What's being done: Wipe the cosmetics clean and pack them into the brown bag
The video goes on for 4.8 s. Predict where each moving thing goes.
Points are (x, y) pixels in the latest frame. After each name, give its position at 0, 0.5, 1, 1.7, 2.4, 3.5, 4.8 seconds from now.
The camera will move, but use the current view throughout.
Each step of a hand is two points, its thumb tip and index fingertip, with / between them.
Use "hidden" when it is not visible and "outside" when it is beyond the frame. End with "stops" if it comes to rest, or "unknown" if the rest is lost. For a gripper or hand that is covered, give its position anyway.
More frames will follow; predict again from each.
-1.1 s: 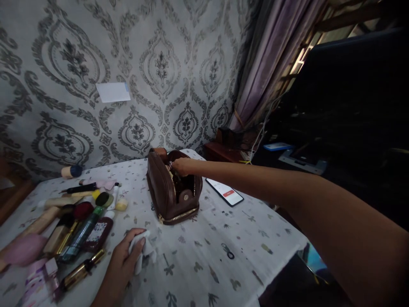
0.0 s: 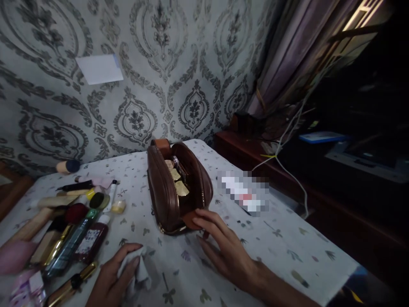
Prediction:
white wipe: (138, 268) (133, 271) (119, 263) (117, 272) (115, 283) hidden outside
beige foundation bottle with black cap: (48, 241) (48, 241) (48, 241) (46, 229) (132, 269) (139, 288) (119, 287)
left hand: (138, 256)/(140, 248) (134, 258)/(140, 251) (119, 250)/(126, 240) (53, 233)/(51, 225) (117, 263)/(120, 253) (139, 264)/(137, 261) (100, 257)/(111, 265)
right hand: (204, 235)/(193, 219) (171, 278)/(157, 281) (123, 276)/(119, 284) (134, 273)/(127, 282) outside/(119, 263) (126, 301)/(128, 287) outside/(116, 275)

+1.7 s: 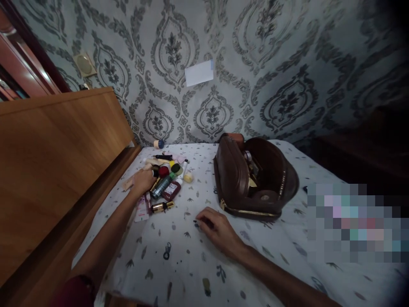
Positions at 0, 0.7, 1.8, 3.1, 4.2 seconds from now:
white wipe: (193, 212) (194, 216) hidden (188, 224) (188, 216)
beige foundation bottle with black cap: (153, 175) (204, 215) (206, 230) (196, 219) (200, 217)
left hand: (155, 178)/(155, 174) (199, 204)/(197, 202) (211, 213)/(207, 214) (190, 195)/(191, 206) (187, 198)/(193, 192)
right hand: (202, 221)/(197, 223) (192, 232)/(194, 208) (197, 232)/(197, 227) (195, 232)/(192, 214) (198, 228)/(197, 216)

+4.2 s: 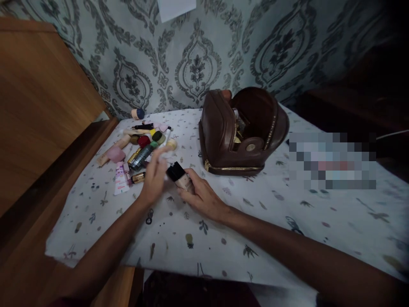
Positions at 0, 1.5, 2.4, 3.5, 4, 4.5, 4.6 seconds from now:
white wipe: (167, 177) (166, 184) (176, 180) (189, 177) (199, 192) (194, 181) (192, 180)
beige foundation bottle with black cap: (181, 178) (175, 186) (185, 172) (192, 169) (193, 168) (190, 170) (191, 172)
left hand: (163, 157)/(173, 152) (172, 163)/(180, 163) (168, 158)/(185, 153) (189, 177)/(195, 162) (196, 194)/(209, 185) (193, 185)/(203, 175) (191, 181)/(199, 171)
right hand: (179, 189)/(178, 178) (173, 198)/(173, 191) (183, 181)/(182, 161) (191, 164)/(192, 158) (199, 154)/(185, 169) (190, 163)/(189, 172) (190, 163)/(188, 171)

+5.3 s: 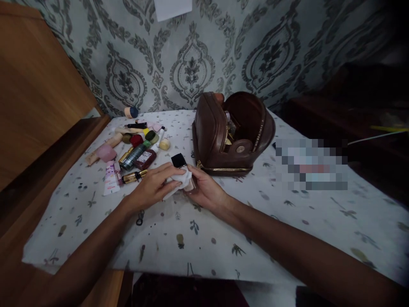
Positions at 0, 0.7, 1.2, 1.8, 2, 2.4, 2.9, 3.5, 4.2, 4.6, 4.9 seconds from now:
white wipe: (181, 181) (181, 190) (167, 168) (191, 189) (194, 194) (189, 186) (174, 170) (189, 188) (195, 190) (190, 191) (166, 179)
beige foundation bottle with black cap: (183, 171) (182, 169) (186, 178) (183, 170) (184, 170) (183, 169) (188, 180) (184, 168) (189, 170) (188, 172) (184, 173)
left hand: (180, 182)/(187, 174) (184, 191)/(193, 184) (168, 165)/(170, 155) (188, 194)/(196, 186) (191, 200)/(200, 192) (186, 189)/(194, 181) (175, 172)/(178, 163) (186, 190)/(193, 182) (188, 195)/(196, 188) (185, 195)/(185, 198) (167, 178)/(170, 176)
right hand: (182, 164)/(184, 168) (183, 163)/(183, 169) (181, 166)/(180, 164) (184, 161)/(184, 170) (183, 164)/(186, 169) (183, 163)/(184, 169) (184, 164)/(183, 166) (184, 160)/(183, 168) (191, 164)/(179, 166) (190, 163)/(183, 168) (184, 163)/(181, 167)

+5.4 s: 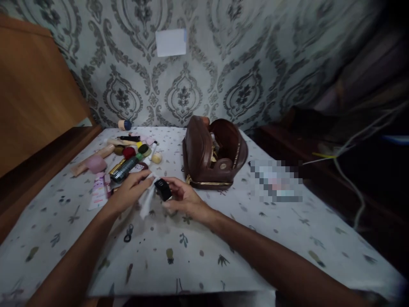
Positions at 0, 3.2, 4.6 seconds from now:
white wipe: (148, 199) (162, 206) (89, 190)
left hand: (156, 177)/(153, 186) (159, 198)/(164, 191) (85, 174)/(89, 177)
right hand: (162, 205)/(159, 180) (236, 126)/(237, 132) (151, 193)/(152, 197)

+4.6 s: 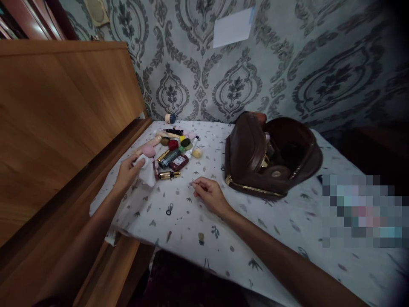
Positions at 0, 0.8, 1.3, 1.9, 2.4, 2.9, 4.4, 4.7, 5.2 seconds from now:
white wipe: (146, 171) (152, 169) (155, 171) (159, 168) hidden hidden (194, 171) (200, 178) (191, 174)
dark red bottle with white cap: (180, 161) (180, 161) (180, 161) (180, 161) (180, 161) (180, 161) (199, 170) (205, 172) (203, 178)
left hand: (145, 159)/(146, 161) (152, 166)/(156, 162) (155, 168)/(159, 164) (159, 167)/(162, 162) unknown
right hand: (191, 184)/(191, 188) (191, 185)/(191, 190) (191, 185)/(191, 190) (191, 186)/(191, 191) (190, 187)/(191, 190) (190, 187)/(191, 191) (210, 171)/(203, 171) (212, 174)/(204, 171) (213, 168)/(203, 169)

